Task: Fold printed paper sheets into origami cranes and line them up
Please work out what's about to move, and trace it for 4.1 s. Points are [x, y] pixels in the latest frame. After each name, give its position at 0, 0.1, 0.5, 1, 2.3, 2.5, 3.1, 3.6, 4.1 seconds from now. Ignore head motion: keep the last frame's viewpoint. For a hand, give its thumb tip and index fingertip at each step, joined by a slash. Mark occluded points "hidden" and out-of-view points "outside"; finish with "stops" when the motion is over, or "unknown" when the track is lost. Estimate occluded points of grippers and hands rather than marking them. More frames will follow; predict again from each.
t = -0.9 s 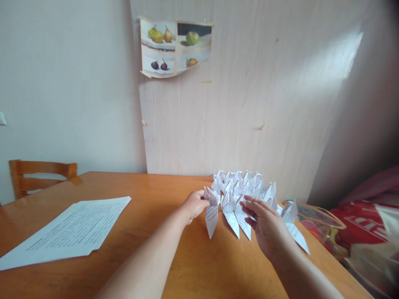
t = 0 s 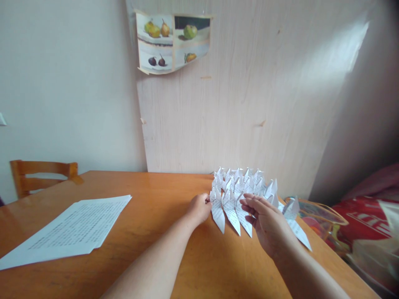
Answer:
printed paper origami crane: [217, 207] [217, 206] [217, 206] [217, 206] [213, 202] [215, 204] [232, 219] [236, 224] [237, 223]
left hand: [211, 205]/[212, 205] [211, 204]/[211, 205] [211, 205]/[211, 205] [213, 205]/[213, 205] [210, 191]/[209, 194] [214, 190]/[213, 194] [229, 201]/[228, 201] [232, 202]/[232, 205] [236, 204]/[236, 205]
right hand: [246, 198]/[244, 196] [245, 198]/[244, 196] [244, 199]/[244, 196] [244, 199]/[243, 197] [236, 204]/[235, 203] [234, 203]/[232, 202] [236, 199]/[233, 198] [239, 197]/[237, 203] [241, 198]/[239, 203]

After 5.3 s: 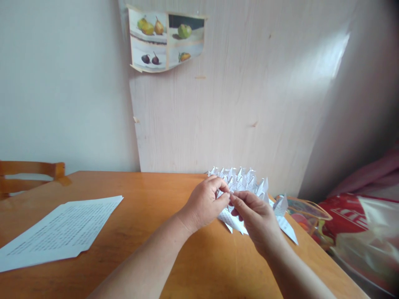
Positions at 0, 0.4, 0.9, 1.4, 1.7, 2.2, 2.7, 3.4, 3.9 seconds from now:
printed paper origami crane: [226, 216] [225, 219] [223, 222] [221, 222] [221, 223] [221, 226] [221, 225] [224, 219] [234, 218]
left hand: [226, 196]/[227, 198] [228, 195]/[230, 199] [229, 194]/[228, 199] [228, 192]/[226, 198] [225, 192]/[225, 197] [225, 192]/[227, 199] [226, 191]/[226, 197] [228, 196]/[229, 197] [228, 192]/[230, 183]
right hand: [231, 195]/[229, 200] [231, 196]/[231, 203] [233, 200]/[229, 192] [234, 203]/[229, 192] [234, 205]/[226, 192] [233, 205]/[225, 192] [233, 205]/[225, 191] [231, 201]/[227, 188] [232, 197]/[230, 204]

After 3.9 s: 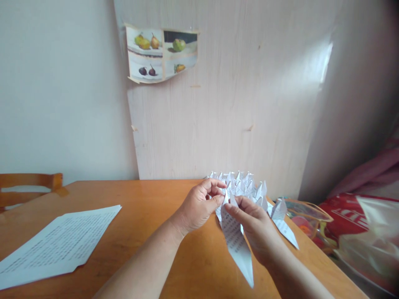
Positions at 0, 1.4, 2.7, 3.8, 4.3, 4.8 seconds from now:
printed paper origami crane: [231, 224] [236, 234] [229, 228] [210, 257] stops
left hand: [225, 198]/[227, 189] [219, 206]/[226, 205] [224, 199]/[226, 201] [210, 222]/[210, 227] [210, 224]/[209, 227] [207, 221]/[209, 226]
right hand: [229, 204]/[228, 210] [227, 213]/[231, 219] [229, 204]/[227, 215] [215, 222]/[212, 223] [215, 224]/[213, 226] [215, 228]/[209, 225]

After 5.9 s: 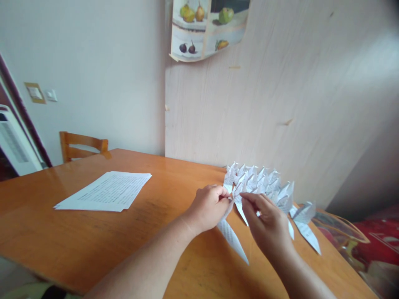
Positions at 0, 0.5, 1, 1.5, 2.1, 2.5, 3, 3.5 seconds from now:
printed paper origami crane: [226, 221] [228, 213] [228, 212] [223, 211] [222, 199] [227, 198] stops
left hand: [229, 199]/[231, 205] [228, 196]/[230, 197] [220, 197]/[224, 193] [222, 207]/[222, 204] [222, 195]/[225, 192] [225, 195]/[229, 192] [224, 194]/[225, 192] [223, 194]/[225, 191]
right hand: [245, 202]/[240, 198] [234, 208]/[230, 211] [233, 205]/[234, 213] [237, 201]/[232, 201] [260, 190]/[253, 190] [263, 188]/[256, 188] stops

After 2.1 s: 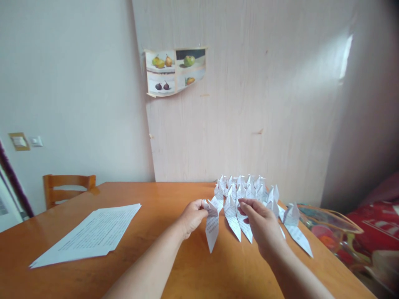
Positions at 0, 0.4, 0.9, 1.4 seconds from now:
printed paper origami crane: [212, 218] [219, 216] stops

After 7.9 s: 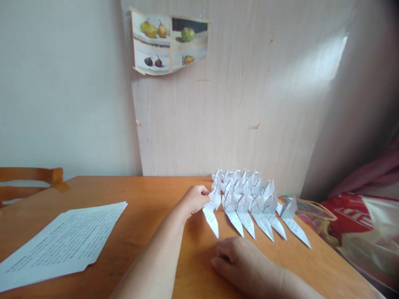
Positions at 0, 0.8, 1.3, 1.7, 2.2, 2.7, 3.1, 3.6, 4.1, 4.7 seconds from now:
printed paper origami crane: [211, 208] [235, 216] [239, 216] [238, 219] [239, 221] [238, 221] [238, 222] [242, 217] [244, 214] [218, 211]
left hand: [212, 200]/[211, 199] [237, 206]/[233, 205] [239, 207]/[236, 208] [241, 208]/[238, 210] [249, 202]/[244, 205] [249, 204]/[243, 206] [249, 205]/[243, 207] [244, 196]/[241, 198] [246, 191]/[246, 193] [212, 197]/[211, 197]
right hand: [219, 260]/[227, 269] [253, 197]/[252, 207] [249, 199]/[248, 198] [249, 200]/[249, 199] [250, 200]/[250, 205] [250, 199]/[250, 206] [252, 199]/[252, 206] [248, 199]/[247, 202] [252, 197]/[249, 205] [241, 203]/[237, 206]

